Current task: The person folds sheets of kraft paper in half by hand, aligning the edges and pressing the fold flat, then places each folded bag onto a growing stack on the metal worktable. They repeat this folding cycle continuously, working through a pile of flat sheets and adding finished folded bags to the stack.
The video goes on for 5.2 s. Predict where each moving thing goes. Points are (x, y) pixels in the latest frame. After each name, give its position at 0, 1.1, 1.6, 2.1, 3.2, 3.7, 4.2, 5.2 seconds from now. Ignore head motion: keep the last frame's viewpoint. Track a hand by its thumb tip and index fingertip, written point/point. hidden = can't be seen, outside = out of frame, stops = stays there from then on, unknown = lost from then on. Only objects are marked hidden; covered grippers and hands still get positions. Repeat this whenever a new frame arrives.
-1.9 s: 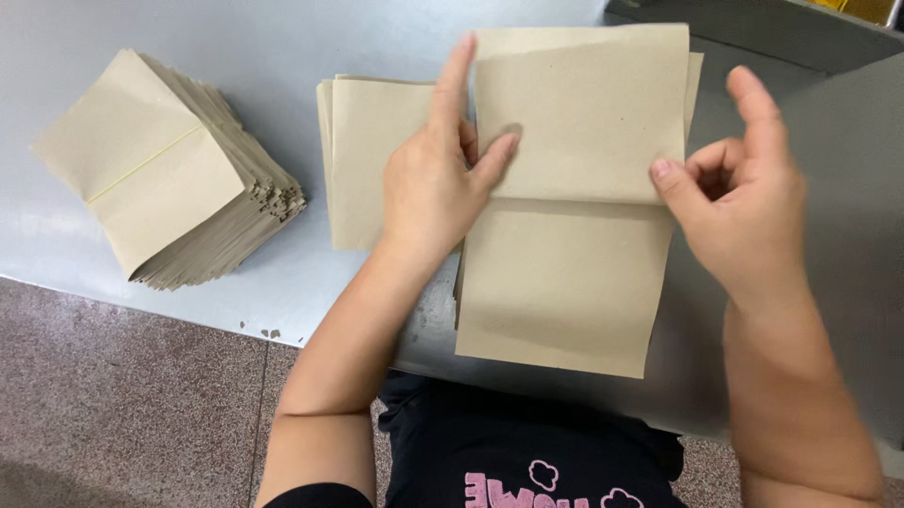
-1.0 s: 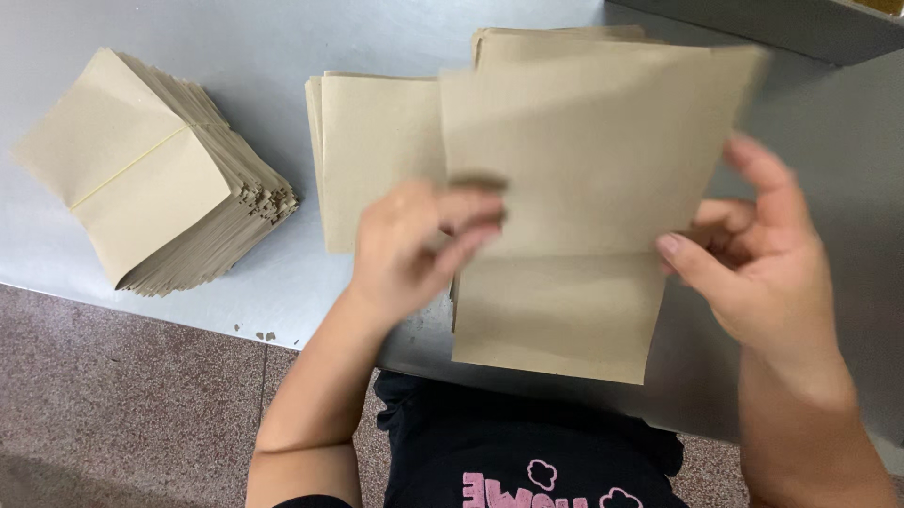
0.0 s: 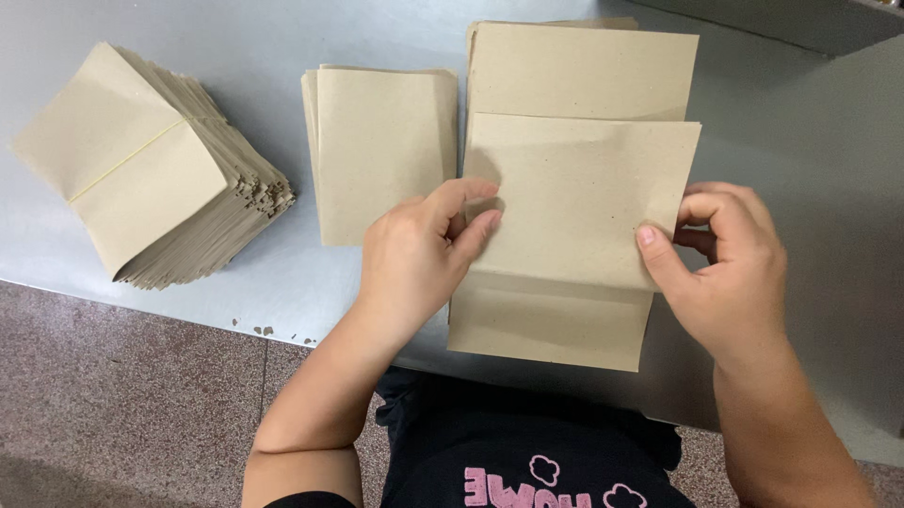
kraft paper sheet: (576, 202) (290, 77) (400, 179) (390, 172) stops
kraft paper sheet: (582, 82) (582, 82) (582, 82) (582, 82) (557, 263) (596, 247) (588, 256) (621, 324)
left hand: (497, 215)/(487, 191) (203, 150)/(197, 142) (333, 108)/(325, 44) (497, 365)/(526, 319) (508, 301)/(399, 114) (553, 280)/(412, 180) (545, 297)/(558, 256) (460, 337)/(467, 333)
right hand: (646, 226)/(666, 218) (593, 375)/(588, 337) (605, 382)/(585, 342) (612, 376)/(593, 338) (587, 370)/(573, 344) (636, 261)/(694, 134) (665, 244)/(662, 219) (740, 185)/(724, 200)

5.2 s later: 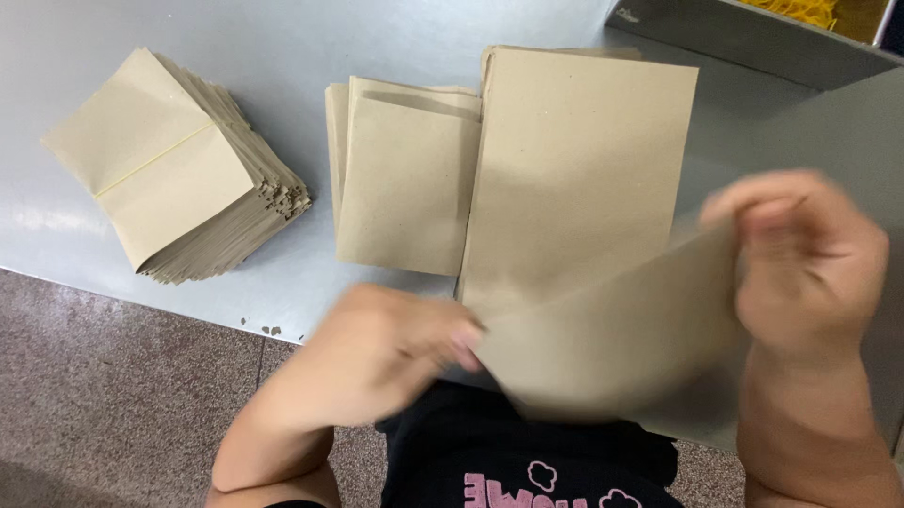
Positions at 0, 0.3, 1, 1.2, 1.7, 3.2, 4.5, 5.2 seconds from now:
kraft paper sheet: (621, 332) (393, 172) (401, 185) (401, 185) (401, 185) (401, 185) hidden hidden
kraft paper sheet: (579, 190) (579, 190) (579, 190) (583, 202) (542, 286) (622, 323) (400, 174) (400, 174)
kraft paper sheet: hidden hidden hidden hidden hidden (576, 182) (580, 204) (566, 211)
left hand: (466, 342)/(472, 339) (330, 235)/(348, 260) (497, 372)/(506, 338) (495, 364)/(494, 336) (516, 313)/(472, 213) (500, 370)/(465, 385) (457, 273)/(447, 235) (491, 372)/(500, 332)
right hand: (733, 205)/(718, 220) (536, 383)/(547, 329) (542, 379)/(545, 334) (542, 371)/(541, 333) (563, 332)/(576, 323) (702, 205)/(698, 224) (563, 336)/(561, 322) (548, 377)/(528, 354)

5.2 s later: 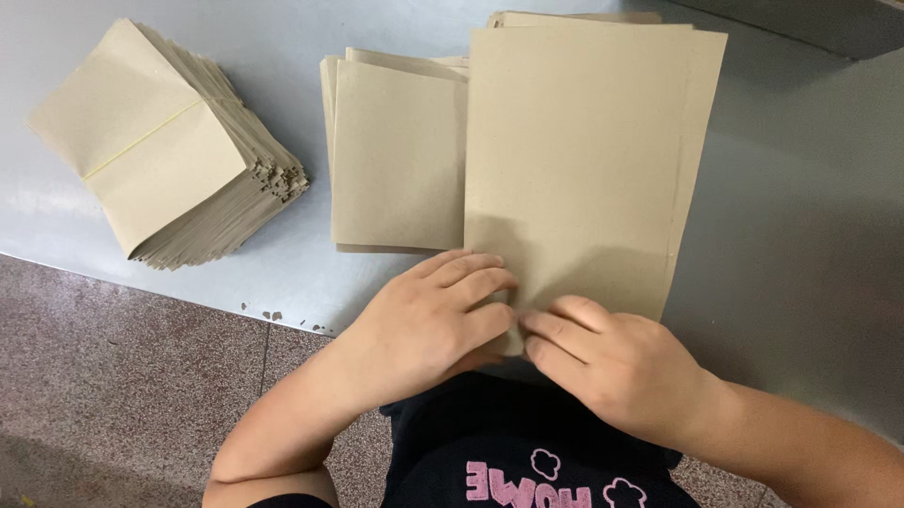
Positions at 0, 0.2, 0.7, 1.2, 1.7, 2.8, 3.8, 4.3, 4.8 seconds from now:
kraft paper sheet: (576, 190) (587, 190) (589, 188) (664, 273) (537, 218) (600, 292) (662, 281) (396, 179) (408, 163)
left hand: (497, 357)/(506, 317) (506, 358)/(513, 319) (493, 346)/(520, 298) (529, 285)/(487, 95) (524, 317)/(463, 144) (561, 312)/(526, 238) (482, 339)/(474, 356) (343, 178)/(319, 143) (451, 260)/(435, 211)
right hand: (555, 362)/(534, 339) (536, 362)/(535, 340) (541, 346)/(544, 327) (730, 358)/(778, 297) (654, 313)/(732, 169) (660, 294)/(690, 231) (722, 200)/(721, 223) (550, 329)/(574, 304) (542, 357)/(549, 326)

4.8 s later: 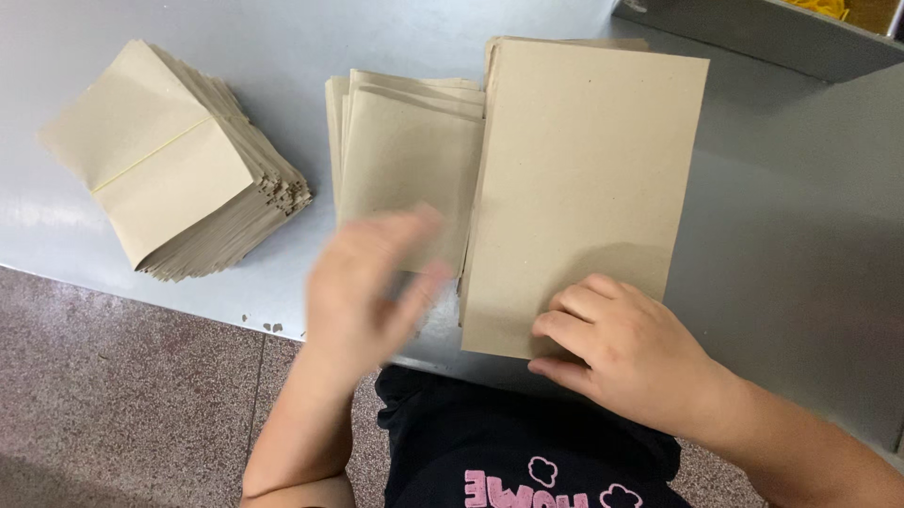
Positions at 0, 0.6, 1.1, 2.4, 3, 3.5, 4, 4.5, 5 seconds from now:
kraft paper sheet: (582, 200) (586, 198) (558, 291) (595, 377) (409, 180) stops
kraft paper sheet: hidden hidden (588, 172) (588, 172) (588, 172) (588, 172) (586, 200) (549, 265) (612, 257)
left hand: (449, 273)/(434, 225) (503, 343)/(506, 324) (551, 346)/(563, 242) (509, 351)/(507, 317) (366, 190)/(317, 139) (502, 362)/(509, 330) (484, 326)/(491, 305) (554, 371)/(570, 205) (555, 287)/(573, 223)
right hand: (539, 368)/(546, 338) (547, 355)/(543, 329) (642, 296)/(654, 252) (637, 259)/(649, 264) (540, 372)/(552, 336) (547, 366)/(552, 334) (540, 366)/(531, 308) (642, 368)/(648, 336) (668, 252)/(672, 225)

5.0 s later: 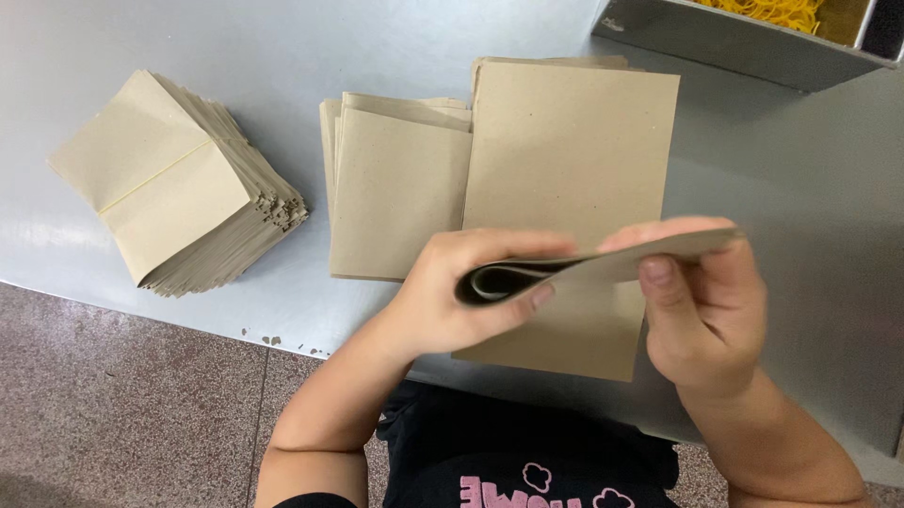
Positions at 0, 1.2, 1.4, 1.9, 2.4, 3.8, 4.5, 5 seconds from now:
kraft paper sheet: (593, 265) (705, 295) (600, 376) (415, 193) (403, 186) (403, 186) (403, 186) hidden
kraft paper sheet: (568, 183) (568, 183) (568, 183) (568, 183) (570, 214) (564, 340) (485, 241) (400, 196)
left hand: (545, 296)/(560, 233) (527, 408)/(490, 410) (554, 376)/(544, 347) (381, 194)/(331, 147) (498, 383)/(515, 329) (570, 359)/(542, 356) (390, 248)/(384, 218) (398, 210)/(376, 161)
right hand: (655, 259)/(659, 233) (717, 230)/(736, 228) (648, 312)/(675, 296) (532, 376)/(540, 329) (548, 355)/(549, 337) (574, 333)/(606, 309) (569, 316)/(626, 278) (538, 372)/(547, 346)

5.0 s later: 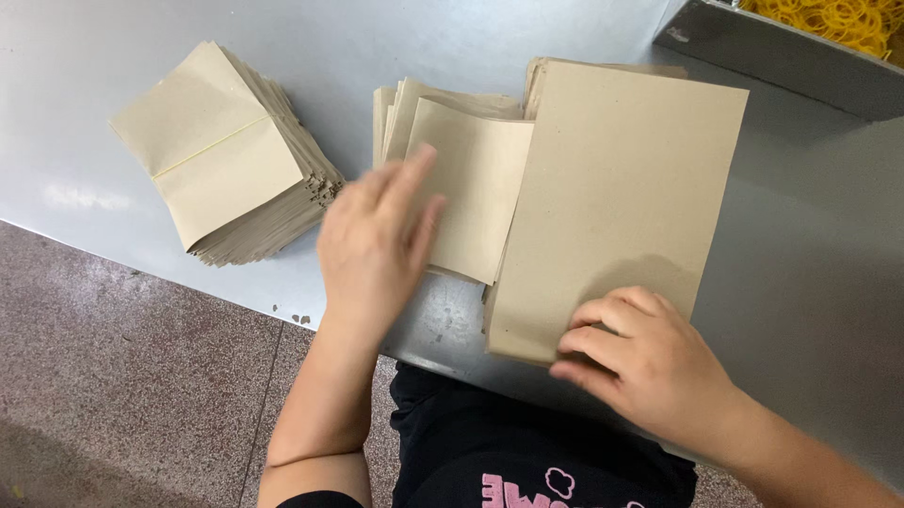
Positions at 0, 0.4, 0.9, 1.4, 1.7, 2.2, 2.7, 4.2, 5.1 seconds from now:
kraft paper sheet: (619, 219) (604, 191) (626, 184) (626, 189) (639, 185) (485, 279) (819, 120) (650, 173) (650, 173)
kraft paper sheet: hidden hidden (555, 281) (549, 284) (521, 274) (306, 134) (272, 122) (589, 313) (617, 248)
left hand: (435, 203)/(421, 152) (568, 348)/(533, 188) (577, 334)/(586, 264) (562, 340)/(574, 288) (571, 350)/(473, 198) (257, 229)/(222, 192) (227, 222)/(220, 196) (486, 234)/(483, 155) (589, 277)/(560, 186)
right hand: (558, 377)/(570, 353) (662, 354)/(672, 345) (610, 320)/(601, 316) (607, 313)/(577, 318) (589, 302)/(590, 293) (596, 367)/(626, 386) (805, 317)/(828, 287) (656, 237)/(661, 212) (670, 257)/(674, 236)

